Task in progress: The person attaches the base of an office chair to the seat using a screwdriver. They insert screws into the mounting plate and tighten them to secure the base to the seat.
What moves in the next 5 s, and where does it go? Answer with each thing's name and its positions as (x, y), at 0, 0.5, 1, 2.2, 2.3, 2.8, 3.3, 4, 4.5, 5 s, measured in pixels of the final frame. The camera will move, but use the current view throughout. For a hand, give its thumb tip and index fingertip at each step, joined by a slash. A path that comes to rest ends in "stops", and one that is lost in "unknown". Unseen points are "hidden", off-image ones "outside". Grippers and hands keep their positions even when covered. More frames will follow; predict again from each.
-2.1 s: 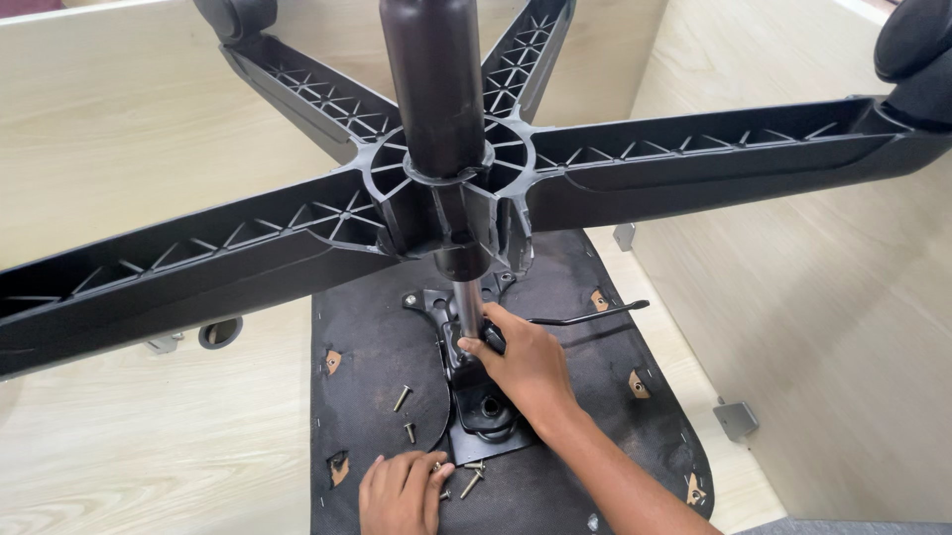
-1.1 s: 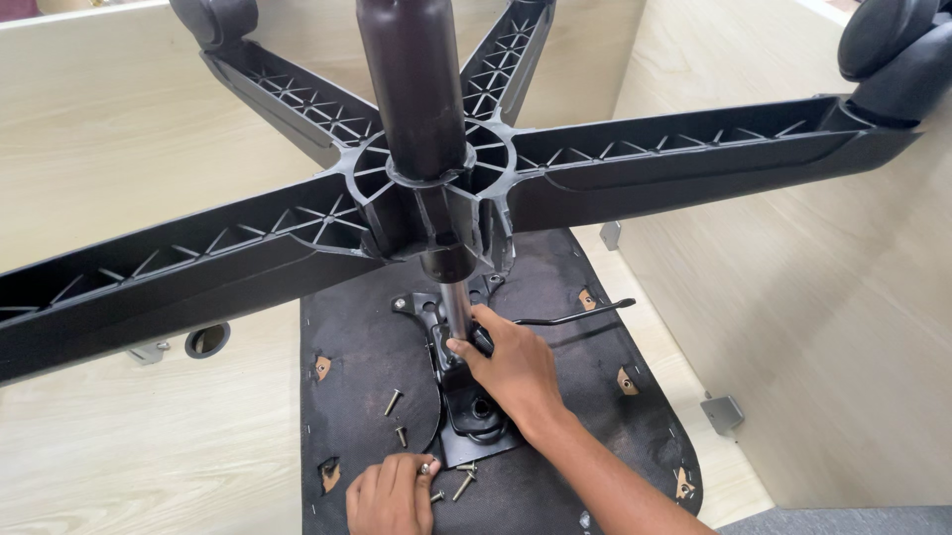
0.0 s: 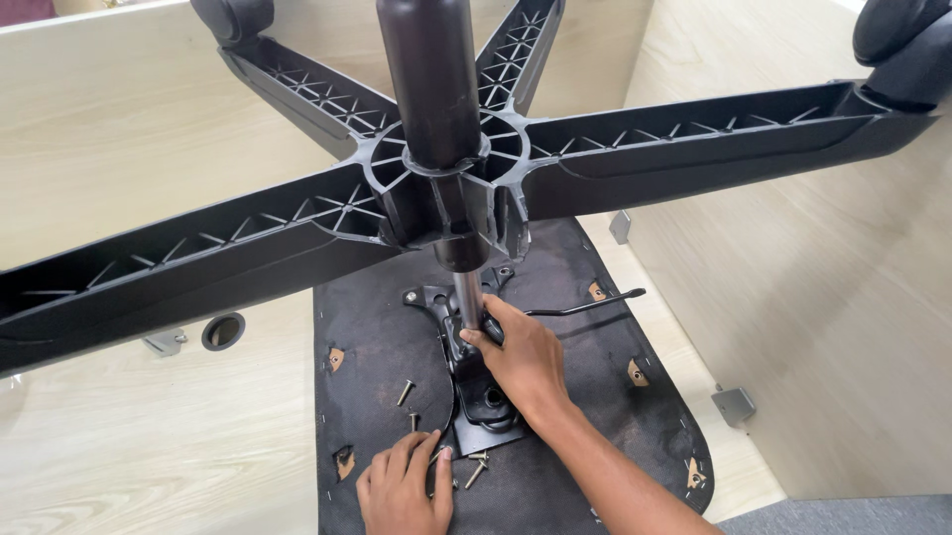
black-handled screwdriver: (494, 331) (494, 329) (582, 408) (560, 431) (560, 432) (557, 429) (534, 443) (526, 429) stops
silver screw: (478, 456) (478, 456) (478, 456) (478, 456) (474, 464) (469, 466) (443, 458) (438, 455) stops
silver screw: (436, 456) hidden hidden hidden (398, 439) (393, 418) stops
left hand: (442, 454)/(432, 436) (432, 453)/(430, 441) (412, 454)/(413, 440) (412, 460)/(414, 449) (423, 454)/(415, 445) (430, 449)/(421, 443) (429, 448)/(420, 444) (418, 460)/(428, 438) (439, 460)/(428, 445) (437, 461)/(427, 446)
right hand: (464, 336)/(479, 300) (466, 335)/(478, 303) (505, 425)/(516, 410) (489, 474)/(484, 458) (488, 473)/(487, 457) (481, 479)/(486, 462) (450, 469)/(459, 460) (445, 465)/(450, 453) (448, 455)/(453, 446) (446, 456)/(451, 445)

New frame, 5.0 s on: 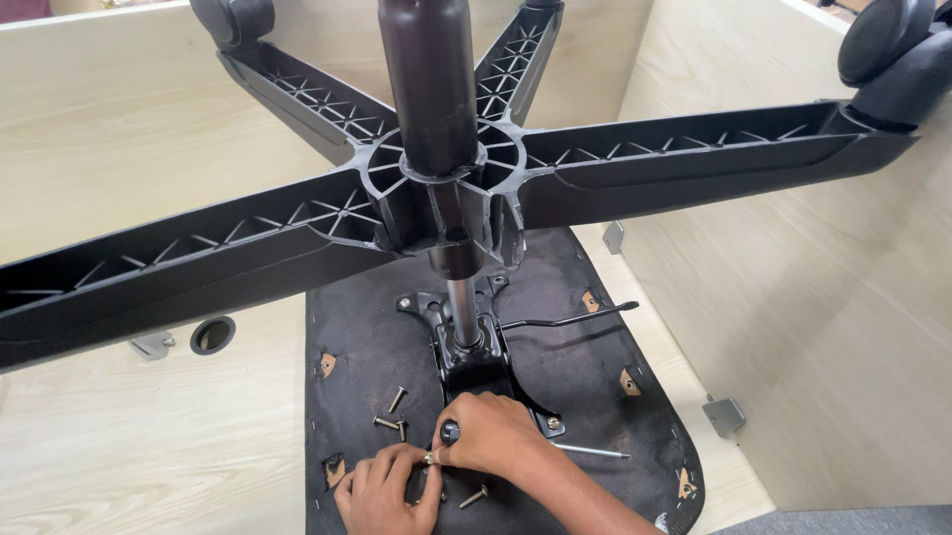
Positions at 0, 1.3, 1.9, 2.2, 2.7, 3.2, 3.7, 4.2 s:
black-handled screwdriver: (524, 441) (526, 436) (484, 408) (493, 342) (520, 369) (521, 366) (523, 360) (537, 355)
left hand: (430, 468)/(420, 453) (435, 479)/(428, 457) (438, 469)/(430, 444) (444, 471)/(425, 438) stops
right hand: (439, 462)/(444, 452) (435, 469)/(446, 451) (436, 425)/(462, 416) (454, 345)/(498, 311) (444, 333)/(473, 325) (447, 327)/(471, 318) (446, 327)/(472, 314) (442, 333)/(476, 309)

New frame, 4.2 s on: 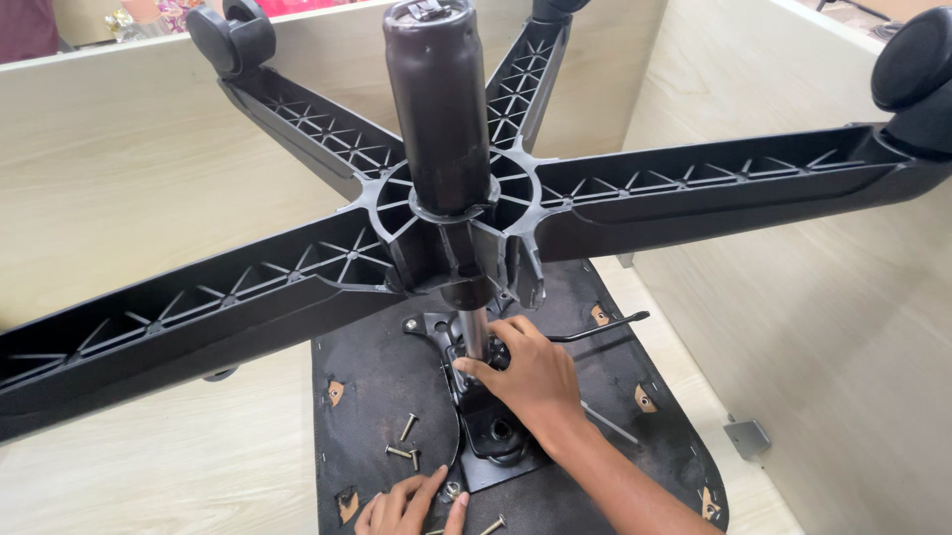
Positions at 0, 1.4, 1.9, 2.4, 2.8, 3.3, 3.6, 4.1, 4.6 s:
black-handled screwdriver: (553, 386) (557, 400) (560, 417) (545, 465) (557, 432) hidden hidden hidden hidden
silver screw: (452, 487) (448, 503) (450, 496) (452, 487) (481, 394) (512, 295) stops
left hand: (461, 501)/(438, 470) (456, 500)/(442, 464) (462, 497)/(450, 490) (447, 496)/(437, 482) (456, 497)/(430, 472) (464, 498)/(432, 457) (465, 497)/(433, 455) stops
right hand: (453, 365)/(488, 337) (476, 377)/(488, 345) (484, 382)/(513, 343) (459, 495)/(456, 480) (475, 443)/(478, 434) (513, 296)/(520, 291) (511, 294)/(532, 287) (514, 297)/(532, 299) (511, 298)/(530, 300)

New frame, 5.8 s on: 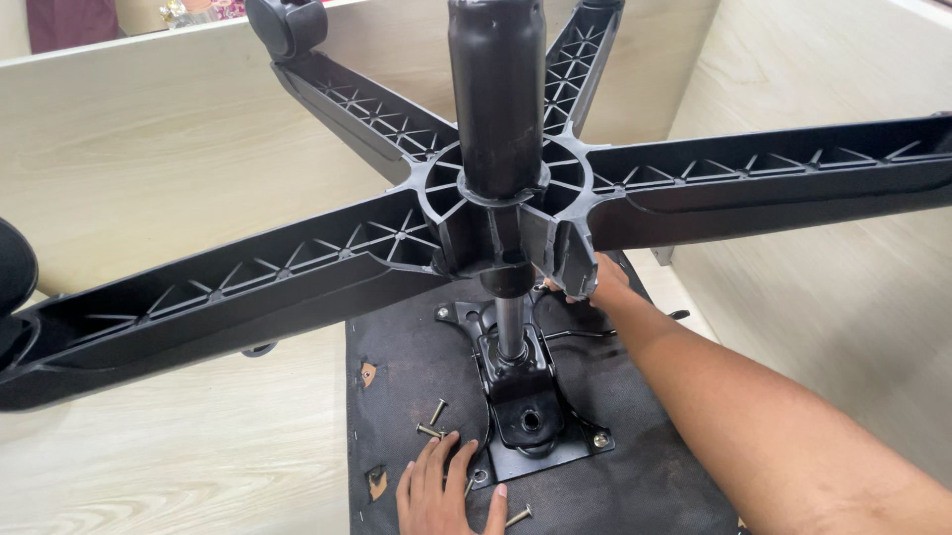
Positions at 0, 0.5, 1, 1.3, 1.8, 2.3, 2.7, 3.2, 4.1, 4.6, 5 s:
black-handled screwdriver: hidden hidden (631, 319) (634, 322) (590, 310) (584, 337) (530, 401) (517, 398) (624, 282) (613, 266) (607, 259)
left hand: (495, 493)/(468, 440) (496, 491)/(467, 438) (494, 491)/(467, 438) (493, 492)/(467, 440) (494, 487)/(467, 438) (498, 478)/(460, 433) (486, 484)/(474, 466) (471, 474)/(462, 475) (502, 486)/(465, 441) stops
right hand: (550, 286)/(568, 286) (542, 282)/(552, 262) (539, 283)/(547, 268) (539, 285)/(593, 261) (611, 230)/(626, 233) (606, 272)/(611, 268) (540, 334)/(544, 337) (513, 349)/(515, 355) (626, 269)/(634, 270) (599, 260)/(609, 257) (582, 256)/(604, 256)

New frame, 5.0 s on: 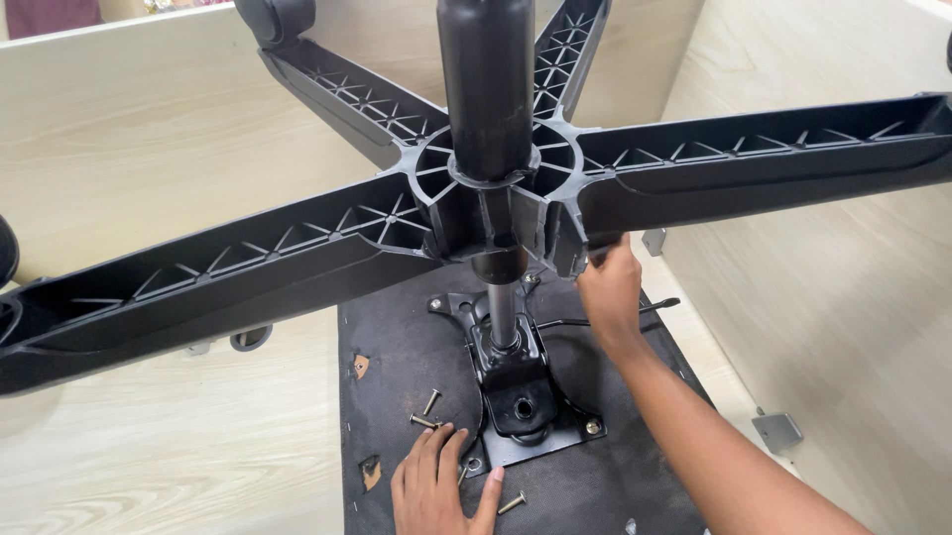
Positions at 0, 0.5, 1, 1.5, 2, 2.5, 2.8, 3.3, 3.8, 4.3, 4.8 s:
left hand: (494, 473)/(457, 429) (492, 471)/(456, 428) (491, 469)/(456, 430) (491, 471)/(458, 431) (490, 471)/(458, 432) (484, 464)/(457, 420) (490, 447)/(458, 403) (492, 443)/(470, 403) (491, 439)/(471, 398) (483, 419)/(463, 395) (484, 420)/(466, 400)
right hand: (573, 244)/(595, 244) (565, 242)/(554, 238) (551, 226)/(553, 218) (557, 235)/(558, 235) (552, 243)/(566, 236) (554, 235)/(567, 244) (555, 235)/(570, 240) (563, 234)/(576, 238) (555, 241)/(570, 237) (554, 251)/(566, 250) (550, 243)/(548, 248)

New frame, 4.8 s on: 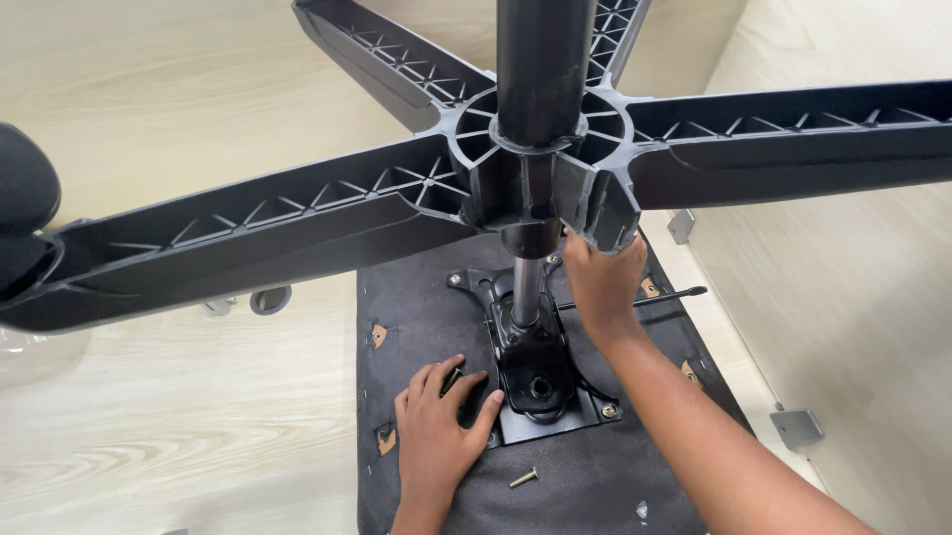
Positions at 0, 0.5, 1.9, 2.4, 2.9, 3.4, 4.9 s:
black-handled screwdriver: hidden hidden hidden hidden hidden (639, 233) (568, 359)
left hand: (498, 397)/(480, 378) (498, 396)/(478, 375) (497, 398)/(479, 376) (498, 398)/(480, 375) (498, 399)/(482, 376) (466, 401)/(452, 367) (420, 382)/(411, 378)
right hand: (576, 223)/(573, 228) (582, 228)/(592, 223) (588, 213)/(589, 218) (617, 189)/(608, 188) (608, 198)/(610, 185) (702, 198)/(712, 188) (547, 292)/(558, 319)

